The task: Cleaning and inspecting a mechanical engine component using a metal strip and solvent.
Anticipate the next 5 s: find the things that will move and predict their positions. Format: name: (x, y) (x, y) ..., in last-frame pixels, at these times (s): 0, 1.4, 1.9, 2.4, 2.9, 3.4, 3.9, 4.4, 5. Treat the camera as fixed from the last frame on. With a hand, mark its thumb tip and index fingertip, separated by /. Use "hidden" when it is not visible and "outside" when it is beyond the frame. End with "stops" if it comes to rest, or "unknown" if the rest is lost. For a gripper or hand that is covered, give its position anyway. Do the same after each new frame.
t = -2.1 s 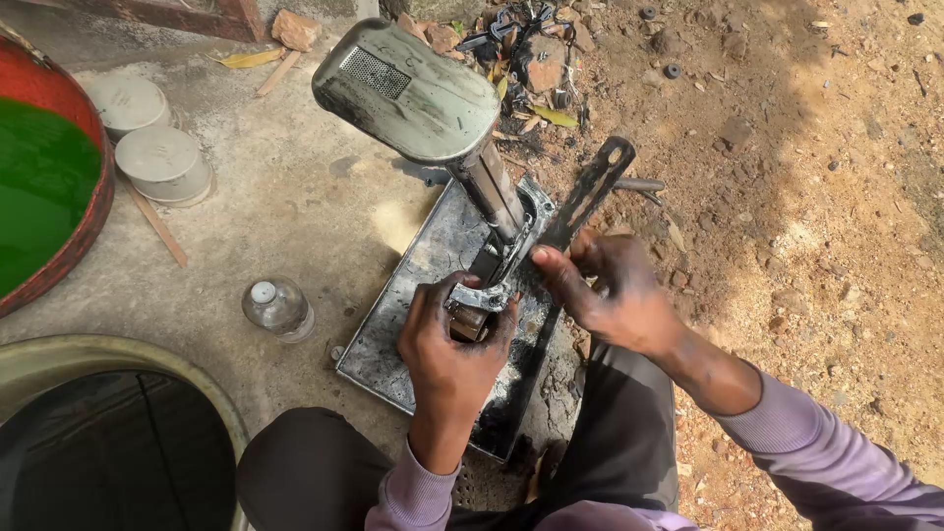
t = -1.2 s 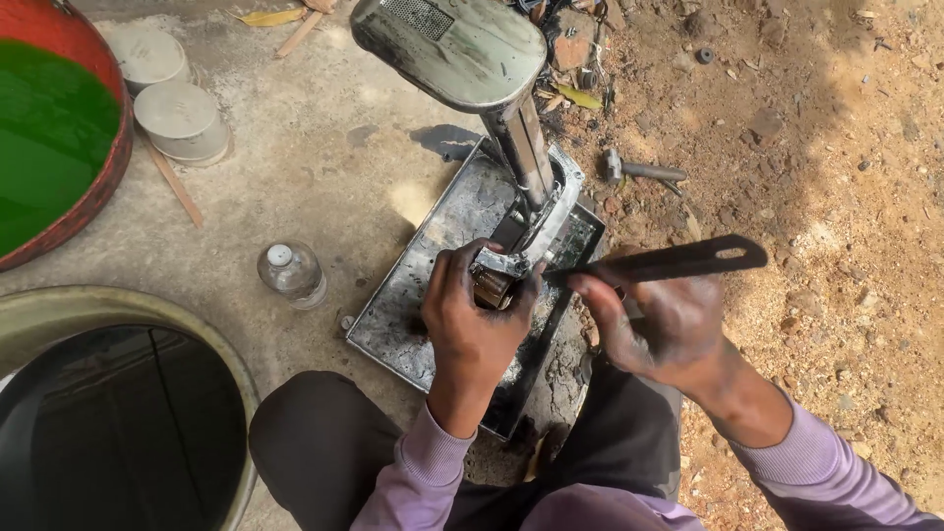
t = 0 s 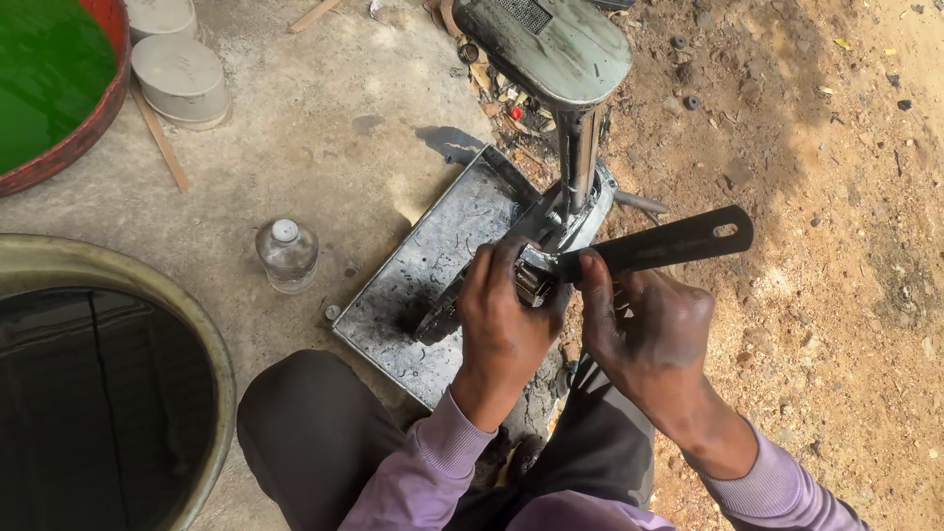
metal engine component with oval oil strainer: (575, 155) (592, 195) (605, 195) (616, 197) (617, 200) (620, 208) (637, 219) (620, 205) (602, 188)
dark flat metal strip with hole: (652, 246) (683, 270) (677, 283) (688, 284) (694, 296) (691, 295) (704, 303) (742, 295) (713, 273)
left hand: (564, 279)/(530, 233) (573, 294)/(551, 264) (591, 286)/(565, 257) (592, 294)/(567, 259) (592, 296)/(566, 261) (603, 304)/(576, 266) (611, 321)/(587, 270) (585, 314)/(558, 270) (579, 301)/(547, 266)
right hand: (583, 261)/(593, 272) (659, 263)/(658, 210) (655, 272)/(648, 223) (669, 277)/(654, 223) (662, 283)/(666, 236) (682, 269)/(663, 231) (699, 297)/(680, 238) (684, 268)/(684, 244) (666, 245)/(661, 202)

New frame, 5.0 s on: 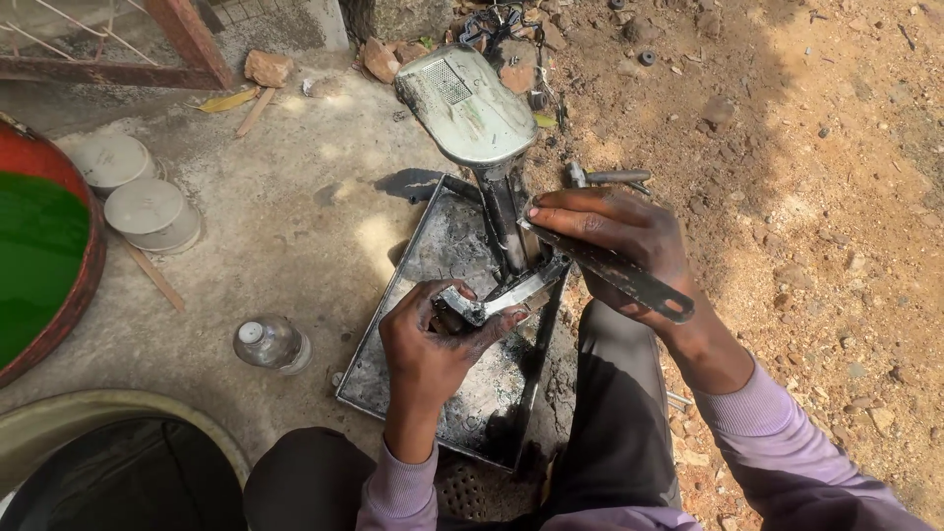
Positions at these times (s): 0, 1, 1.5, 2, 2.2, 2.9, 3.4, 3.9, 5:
metal engine component with oval oil strainer: (499, 207) (516, 222) (541, 250) (533, 255) (532, 256) (527, 255) (526, 257) stops
dark flat metal strip with hole: (609, 267) (645, 250) (668, 249) (627, 245) (615, 256) (627, 242) (623, 249) (616, 258) (629, 257)
left hand: (509, 321)/(470, 296) (513, 332)/(446, 262) (530, 344)/(472, 284) (519, 347)/(460, 281) (516, 346)/(462, 281) (517, 351)/(458, 276) (514, 351)/(454, 278) (514, 353)/(456, 282) (513, 356)/(458, 287)
right hand: (562, 250)/(538, 213) (589, 276)/(571, 267) (607, 291)/(603, 281) (592, 305)/(623, 311) (583, 318)/(614, 330) (587, 303)/(591, 307) (586, 310)/(601, 316) (582, 323)/(590, 325) (585, 313)/(599, 327)

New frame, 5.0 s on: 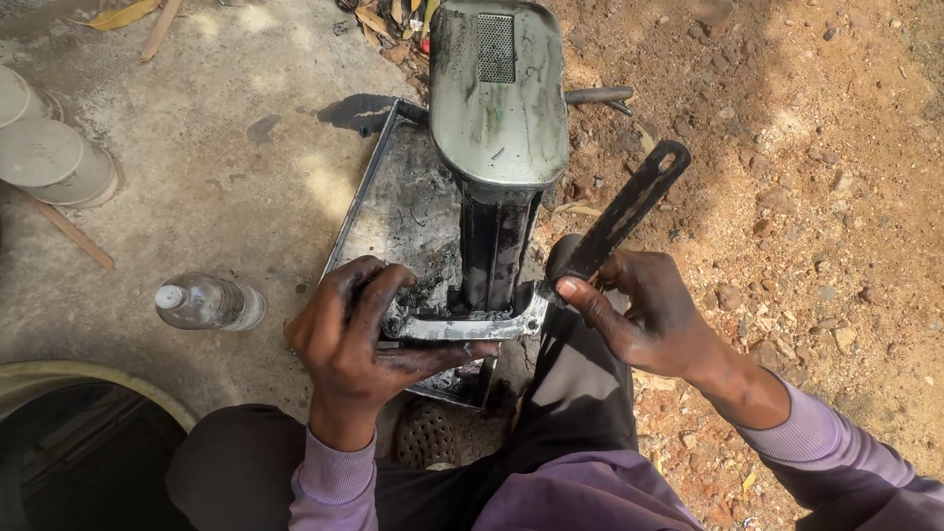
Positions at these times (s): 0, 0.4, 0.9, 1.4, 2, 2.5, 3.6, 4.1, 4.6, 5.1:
metal engine component with oval oil strainer: (494, 229) (495, 230) (500, 228) (499, 226) (510, 207) (476, 195) (485, 208) (487, 196) (480, 189) (464, 190)
dark flat metal strip with hole: (619, 215) (619, 217) (626, 213) (622, 256) (544, 260) (597, 240) (647, 172) (630, 167) (637, 204) (619, 188)
left hand: (477, 345)/(404, 264) (474, 349)/(405, 261) (480, 348)/(407, 263) (482, 346)/(408, 263) (491, 341)/(411, 255) (483, 317)/(392, 258) (495, 314)/(439, 288) (492, 316)/(439, 284) (478, 308)/(426, 275) (476, 310)/(418, 281)
right hand: (563, 287)/(578, 300) (558, 293)/(563, 296) (568, 283)/(573, 299) (562, 325)/(561, 323) (577, 322)/(567, 325) (570, 277)/(584, 325) (581, 234)/(584, 265) (566, 225)/(572, 265) (554, 253)/(556, 281) (557, 243)/(559, 269)

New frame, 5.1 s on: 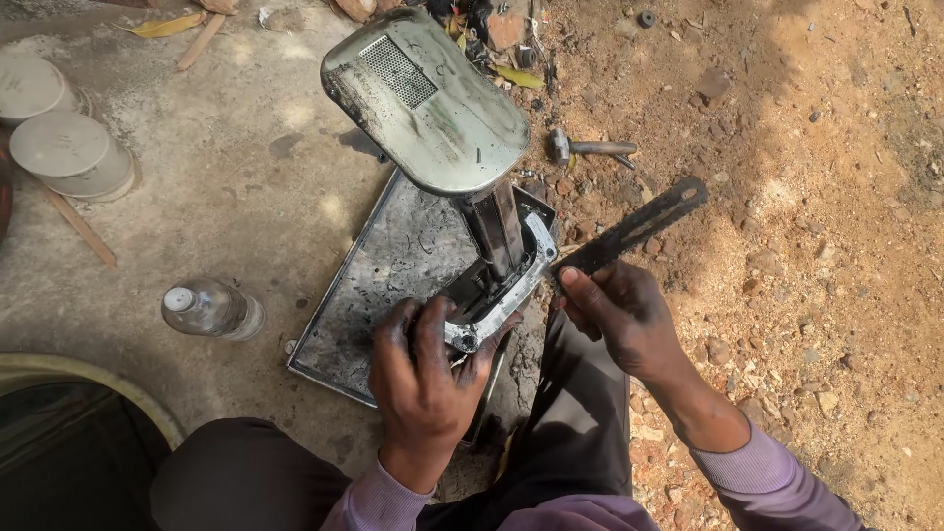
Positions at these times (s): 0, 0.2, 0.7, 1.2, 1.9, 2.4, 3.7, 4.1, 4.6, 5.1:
metal engine component with oval oil strainer: (490, 218) (481, 208) (466, 198) (465, 204) (472, 208) (458, 208) (461, 206) (469, 207) stops
dark flat metal strip with hole: (628, 232) (601, 239) (598, 208) (592, 219) (599, 226) (695, 248) (584, 171) (588, 200) (596, 191) (564, 229)
left hand: (488, 329)/(439, 295) (487, 324)/(434, 288) (502, 321)/(424, 288) (503, 325)/(421, 290) (500, 331)/(428, 295) (499, 329)/(420, 297) (495, 325)/(426, 297) (499, 330)/(429, 295) stops
right hand: (569, 275)/(568, 300) (547, 294)/(555, 319) (539, 262)/(547, 287) (531, 280)/(532, 298) (537, 281)/(557, 325) (586, 267)/(587, 252) (534, 249)/(550, 250) (530, 268)/(539, 262) (535, 248)/(548, 258) (513, 292)/(524, 293)

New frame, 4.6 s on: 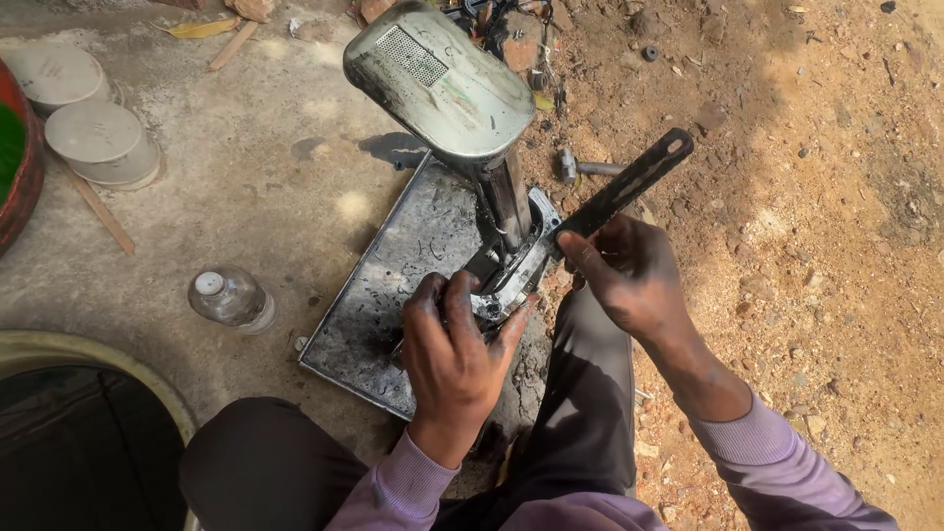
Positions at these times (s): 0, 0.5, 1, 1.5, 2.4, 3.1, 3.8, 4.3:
metal engine component with oval oil strainer: (499, 192) (503, 192) (500, 192) (502, 194) (489, 250) (451, 275) (458, 290) (460, 282)
dark flat metal strip with hole: (621, 189) (591, 222) (615, 186) (591, 227) (657, 292) (591, 259) (615, 230) (618, 241)
left hand: (523, 307)/(464, 273) (522, 306)/(465, 271) (524, 305)/(466, 272) (522, 312)/(465, 273) (538, 321)/(511, 298) (520, 312)/(498, 290) (535, 301)/(508, 290) (531, 301)/(508, 292)
right hand: (563, 240)/(573, 252) (542, 279)/(550, 282) (558, 241)/(575, 258) (539, 288)/(546, 291) (573, 321)/(581, 315) (546, 316)/(567, 332) (554, 288)/(563, 299) (554, 298)/(564, 306)

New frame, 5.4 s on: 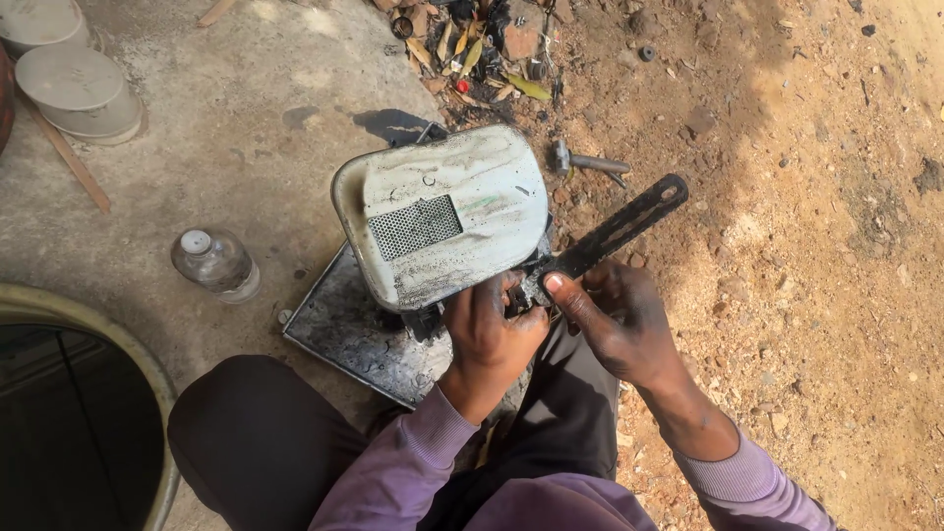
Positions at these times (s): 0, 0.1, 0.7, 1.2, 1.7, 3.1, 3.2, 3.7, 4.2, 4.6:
metal engine component with oval oil strainer: (475, 251) (474, 249) (473, 243) (477, 244) (483, 221) (457, 213) (444, 215) (451, 228) (467, 208) (453, 199)
dark flat metal strip with hole: (609, 233) (617, 230) (633, 237) (627, 268) (607, 261) (638, 215) (639, 215) (651, 210) (647, 215) (641, 213)
left hand: (528, 296)/(516, 276) (536, 297)/(516, 272) (537, 290)/(509, 279) (546, 291)/(511, 281) (542, 294)/(513, 278) (535, 286)/(490, 272) (525, 303)/(496, 268) (487, 273)/(488, 256) (490, 297)/(481, 236) (524, 298)/(492, 277)
right hand: (555, 284)/(563, 298) (560, 277)/(576, 301) (571, 291)/(577, 302) (551, 287)/(548, 267) (555, 294)/(546, 285) (552, 251)/(544, 228) (551, 249)/(545, 236) (562, 244)/(562, 227) (565, 248)/(562, 240) (560, 261)/(543, 244)

